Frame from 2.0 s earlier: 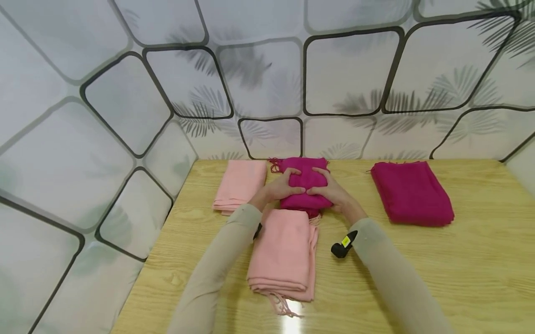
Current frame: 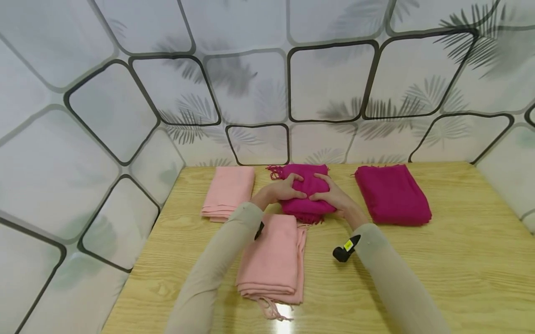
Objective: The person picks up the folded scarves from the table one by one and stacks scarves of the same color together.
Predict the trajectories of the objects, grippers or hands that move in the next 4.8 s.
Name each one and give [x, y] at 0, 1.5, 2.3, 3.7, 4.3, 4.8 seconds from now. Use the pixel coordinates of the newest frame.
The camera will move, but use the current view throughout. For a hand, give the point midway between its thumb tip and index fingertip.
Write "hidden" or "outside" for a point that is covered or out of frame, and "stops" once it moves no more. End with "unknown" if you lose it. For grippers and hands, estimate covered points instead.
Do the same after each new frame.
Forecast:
magenta folded scarf with tassels: [307, 191] [322, 192] [332, 193] [335, 205] [337, 210] [338, 212]
left hand: [305, 188] [317, 188] [327, 189] [331, 202] [333, 204] [334, 207]
right hand: [312, 184] [329, 184] [339, 185] [342, 196] [343, 199] [345, 204]

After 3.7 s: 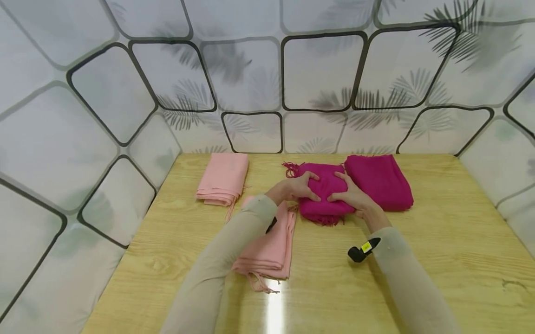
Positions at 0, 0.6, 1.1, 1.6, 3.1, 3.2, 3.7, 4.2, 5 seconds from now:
magenta folded scarf with tassels: [324, 192] [325, 197] [326, 198] [329, 198] [327, 201] [327, 201] [329, 203] stops
left hand: [320, 189] [322, 191] [323, 194] [325, 192] [319, 197] [319, 197] [321, 201] stops
right hand: [331, 184] [332, 187] [333, 191] [336, 191] [333, 194] [333, 194] [335, 197] stops

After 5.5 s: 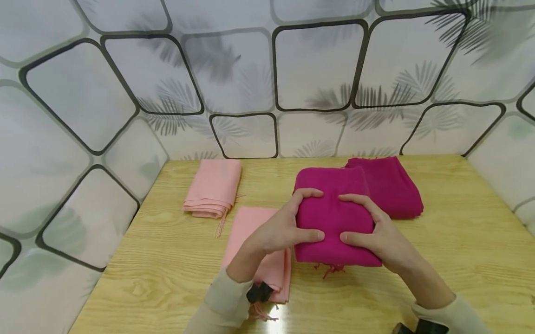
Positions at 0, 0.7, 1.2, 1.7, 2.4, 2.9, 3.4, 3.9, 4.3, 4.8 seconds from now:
magenta folded scarf with tassels: [334, 216] [336, 218] [338, 225] [342, 233] [341, 244] [339, 249] [338, 252] stops
left hand: [323, 214] [324, 216] [325, 219] [326, 227] [327, 240] [326, 244] [326, 249] [326, 252] stops
right hand: [339, 214] [340, 216] [343, 222] [347, 231] [344, 243] [342, 247] [339, 250] [340, 253] [341, 254] [344, 260]

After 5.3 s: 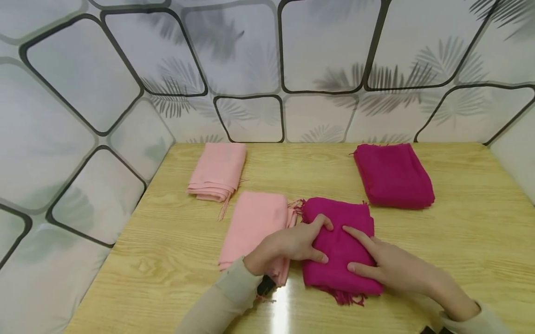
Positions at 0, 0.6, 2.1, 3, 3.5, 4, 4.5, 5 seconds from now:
left hand: [330, 244] [333, 246] [332, 246] [332, 245] [325, 237] [332, 209] [352, 176] [370, 166]
right hand: [344, 246] [345, 246] [346, 246] [347, 245] [352, 244] [370, 216] [393, 186] [404, 171]

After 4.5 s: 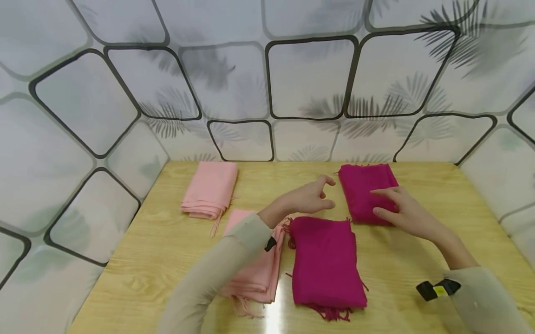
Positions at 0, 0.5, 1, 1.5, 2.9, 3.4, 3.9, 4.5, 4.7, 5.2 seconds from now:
magenta folded scarf: [371, 193] [371, 193] [375, 193] [373, 194] [357, 192] stops
left hand: [334, 194] [351, 184] [358, 186] [363, 192] [350, 187] stops
right hand: [371, 203] [383, 189] [390, 184] [384, 185] [365, 183] stops

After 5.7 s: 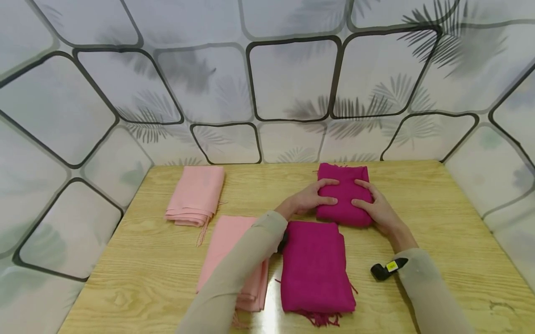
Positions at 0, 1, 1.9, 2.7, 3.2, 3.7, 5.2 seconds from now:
magenta folded scarf: [344, 195] [343, 183] [323, 181] [306, 201] [301, 207] [303, 210] [311, 222]
left hand: [339, 191] [336, 175] [313, 177] [301, 199] [293, 208] [294, 208] [301, 218]
right hand: [351, 188] [352, 175] [334, 176] [316, 196] [309, 201] [311, 204] [321, 222]

